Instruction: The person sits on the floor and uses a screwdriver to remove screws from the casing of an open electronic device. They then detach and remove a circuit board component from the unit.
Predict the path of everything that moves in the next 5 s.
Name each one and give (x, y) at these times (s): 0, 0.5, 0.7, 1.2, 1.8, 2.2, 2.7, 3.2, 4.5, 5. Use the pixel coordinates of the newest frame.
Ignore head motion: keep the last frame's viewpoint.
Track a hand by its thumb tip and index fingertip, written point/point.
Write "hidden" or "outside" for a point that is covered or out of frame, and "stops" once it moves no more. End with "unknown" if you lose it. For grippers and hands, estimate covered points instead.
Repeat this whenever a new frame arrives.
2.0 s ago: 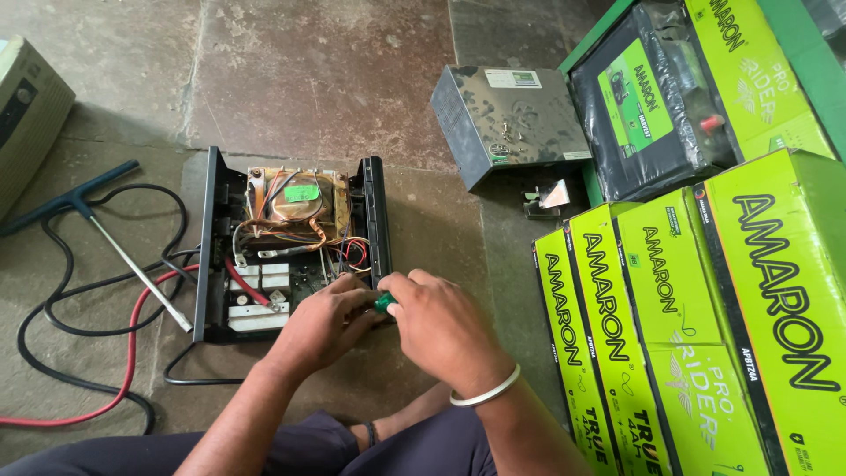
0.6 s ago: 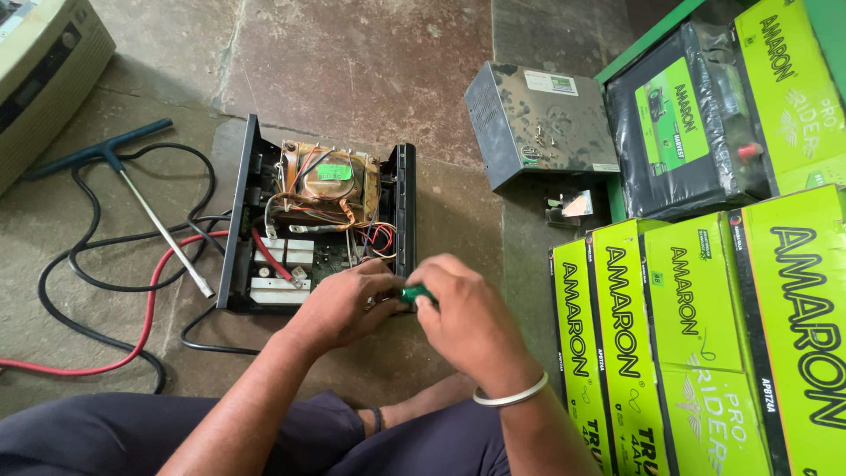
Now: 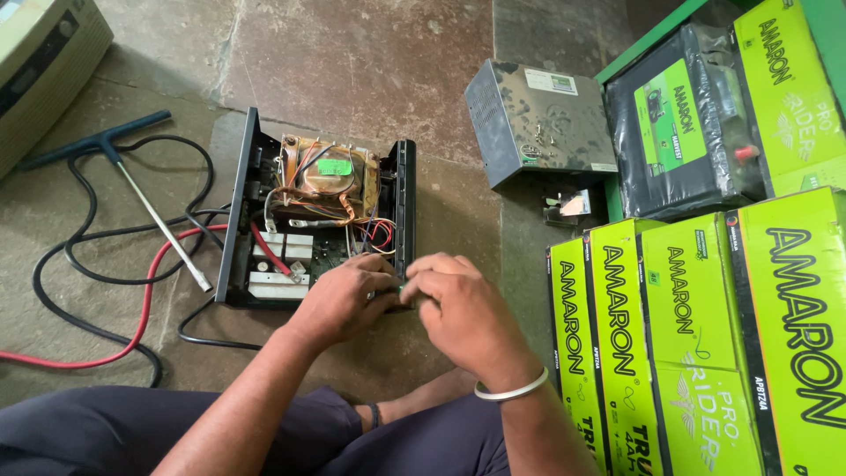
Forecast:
green-handled screwdriver: (402, 292) (405, 294) (415, 291) (414, 287) (428, 284) (423, 287) (414, 291) (414, 292) (414, 303) (419, 304)
left hand: (398, 301)/(396, 286) (396, 300)/(395, 285) (396, 304)/(395, 285) (403, 303)/(401, 287) (410, 294)/(418, 280) (410, 303)/(410, 287) (408, 307)/(396, 292) (403, 308)/(397, 294) stops
right hand: (414, 301)/(408, 289) (414, 297)/(407, 281) (410, 288)/(417, 277) (416, 281)/(433, 274) (445, 282)/(455, 271) (439, 281)/(450, 284) (422, 294)/(438, 277) (423, 285)/(444, 287) (422, 303)/(418, 293) (416, 299)/(416, 293)

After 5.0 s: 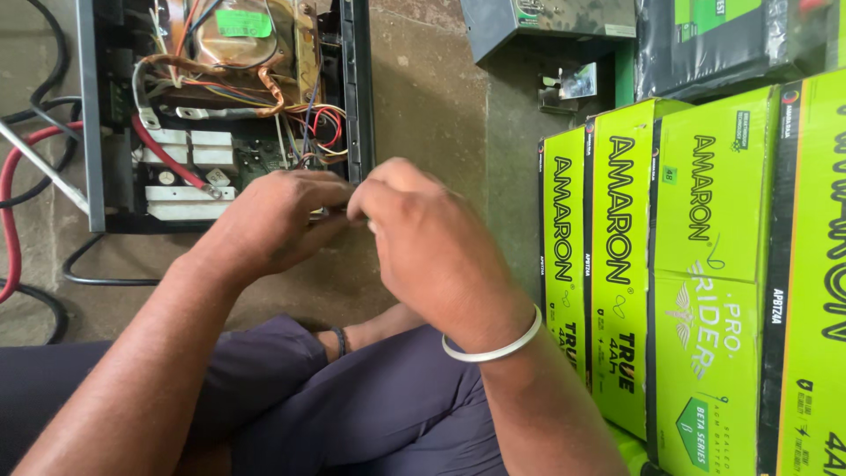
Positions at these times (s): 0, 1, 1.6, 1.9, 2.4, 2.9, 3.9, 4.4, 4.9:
green-handled screwdriver: (362, 216) (378, 202) (417, 186) (459, 178) (454, 164) (418, 170) (249, 208) (246, 211) (237, 222)
left hand: (350, 227)/(350, 206) (348, 225)/(357, 189) (316, 218)/(312, 220) (326, 223)/(313, 220) (299, 225)/(298, 222) (297, 251)/(316, 204) (113, 341)/(82, 239) (148, 346)/(111, 248) (114, 354)/(83, 242)
right hand: (355, 209)/(359, 201) (385, 212)/(379, 174) (409, 189)/(416, 135) (438, 182)/(461, 118) (440, 169)/(463, 109) (433, 171)/(447, 110) (296, 219)/(240, 162) (298, 235)/(230, 184) (288, 242)/(213, 201)

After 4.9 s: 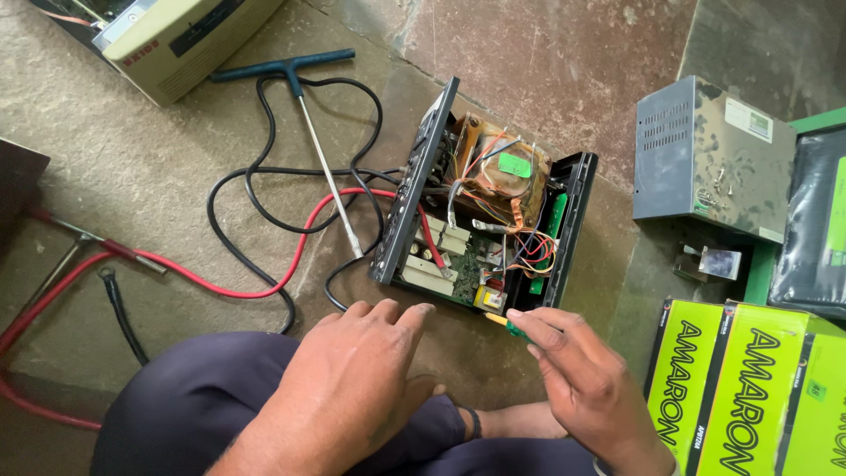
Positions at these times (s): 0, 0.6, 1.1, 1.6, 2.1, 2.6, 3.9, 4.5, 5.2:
green-handled screwdriver: (516, 328) (501, 325) (492, 329) (465, 342) (474, 353) (472, 357) stops
left hand: (423, 393)/(423, 307) (429, 387)/(424, 310) (429, 382)/(419, 320) (424, 380)/(421, 304) (417, 387)/(405, 301) (418, 388)/(406, 302) (418, 391)/(406, 304) (418, 388)/(409, 302) (404, 386)/(402, 298)
right hand: (538, 353)/(517, 313) (541, 360)/(509, 321) (523, 356)/(490, 317) (464, 404)/(437, 380) (460, 425)/(437, 398) (454, 428)/(432, 408) (453, 422)/(431, 401) (452, 417)/(435, 399) (454, 432)/(432, 411)

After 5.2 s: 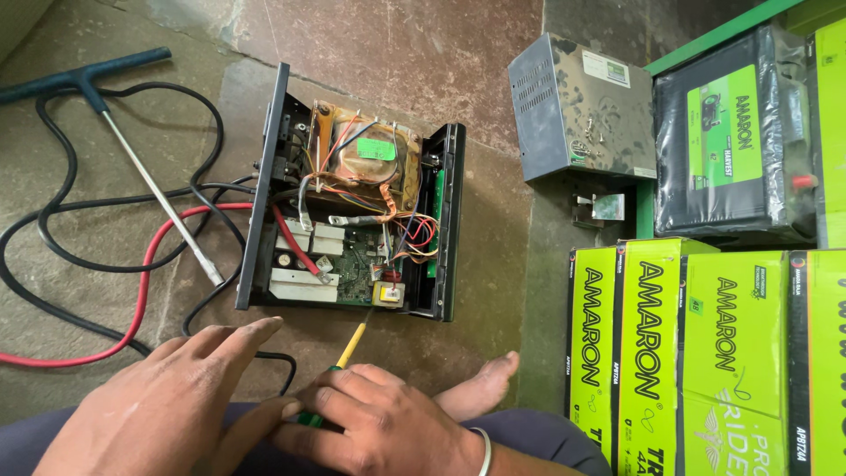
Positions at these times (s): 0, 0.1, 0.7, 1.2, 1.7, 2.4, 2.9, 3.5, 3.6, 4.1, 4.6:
green-handled screwdriver: (337, 366) (338, 366) (342, 367) (344, 364) (344, 366) (342, 367) (342, 367) (343, 368) (343, 366) (343, 366) (387, 357)
left hand: (274, 414)/(260, 316) (274, 413)/(261, 318) (274, 413)/(258, 316) (273, 409)/(256, 316) (275, 409)/(256, 316) (273, 410)/(256, 316) (272, 411)/(255, 316) (271, 412)/(256, 316) (270, 413)/(254, 318) (270, 412)/(253, 317) (265, 369)/(251, 311)
right hand: (319, 453)/(290, 438) (321, 454)/(283, 441) (324, 453)/(291, 441) (325, 452)/(294, 436) (326, 453)/(288, 439) (322, 451)/(296, 441) (322, 453)/(295, 440) (322, 456)/(294, 446) (322, 454)/(296, 441) (323, 453)/(296, 440) (398, 367)/(367, 330)

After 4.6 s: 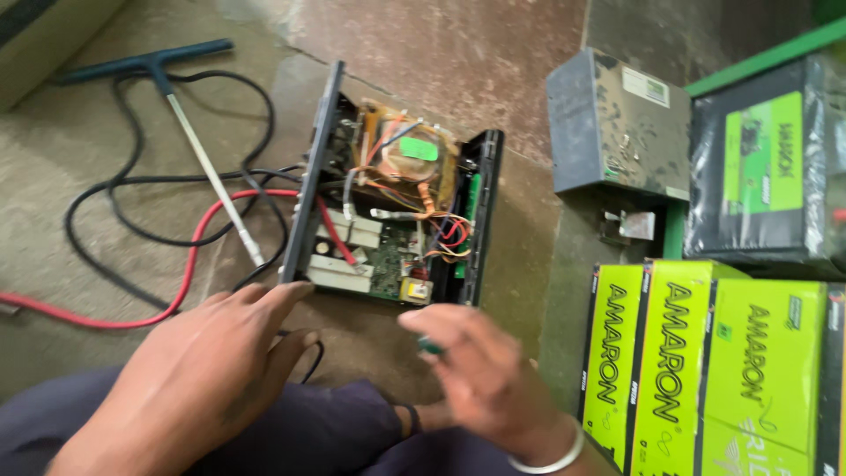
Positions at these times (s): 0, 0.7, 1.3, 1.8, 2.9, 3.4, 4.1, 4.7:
green-handled screwdriver: (428, 345) (432, 305) (427, 306) (423, 308) stops
left hand: (310, 344)/(301, 289) (340, 332)/(318, 323) (343, 330)/(320, 323) (343, 329)/(319, 318) stops
right hand: (436, 357)/(413, 317) (446, 315)/(446, 286) (438, 315)/(438, 286) (436, 318)/(436, 291) stops

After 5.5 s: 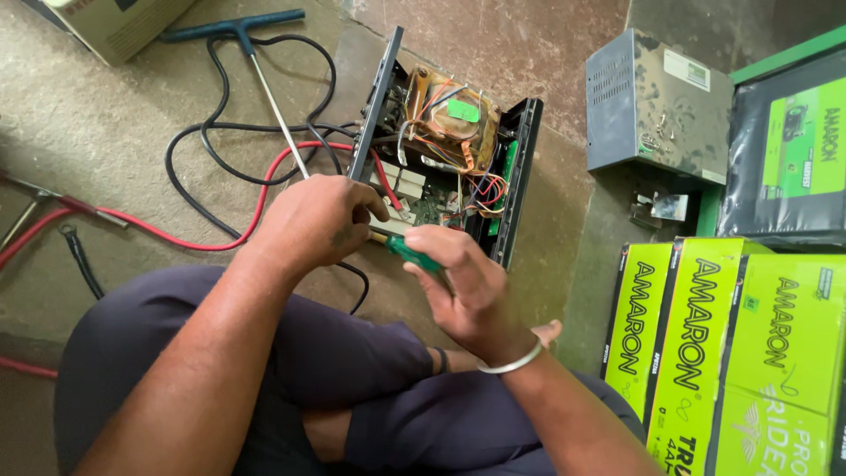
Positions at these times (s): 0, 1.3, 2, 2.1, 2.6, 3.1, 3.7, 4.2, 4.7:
green-handled screwdriver: (400, 247) (367, 243) (381, 211) (362, 221) (360, 210) (365, 216) (369, 210) hidden hidden
left hand: (363, 230)/(380, 214) (363, 223)/(361, 214) (369, 220)/(360, 208) (364, 225)/(351, 211) (362, 225)/(363, 206) (370, 235)/(371, 211) (365, 217)/(367, 204) (354, 205)/(356, 189) (363, 210)/(364, 196)
right hand: (406, 265)/(415, 239) (377, 250)/(381, 222) (365, 216)/(407, 210) (361, 234)/(387, 212) (372, 208)/(400, 208) (384, 227)/(399, 208) (370, 223)/(392, 202) (356, 223)/(370, 188) (365, 197)/(378, 188)

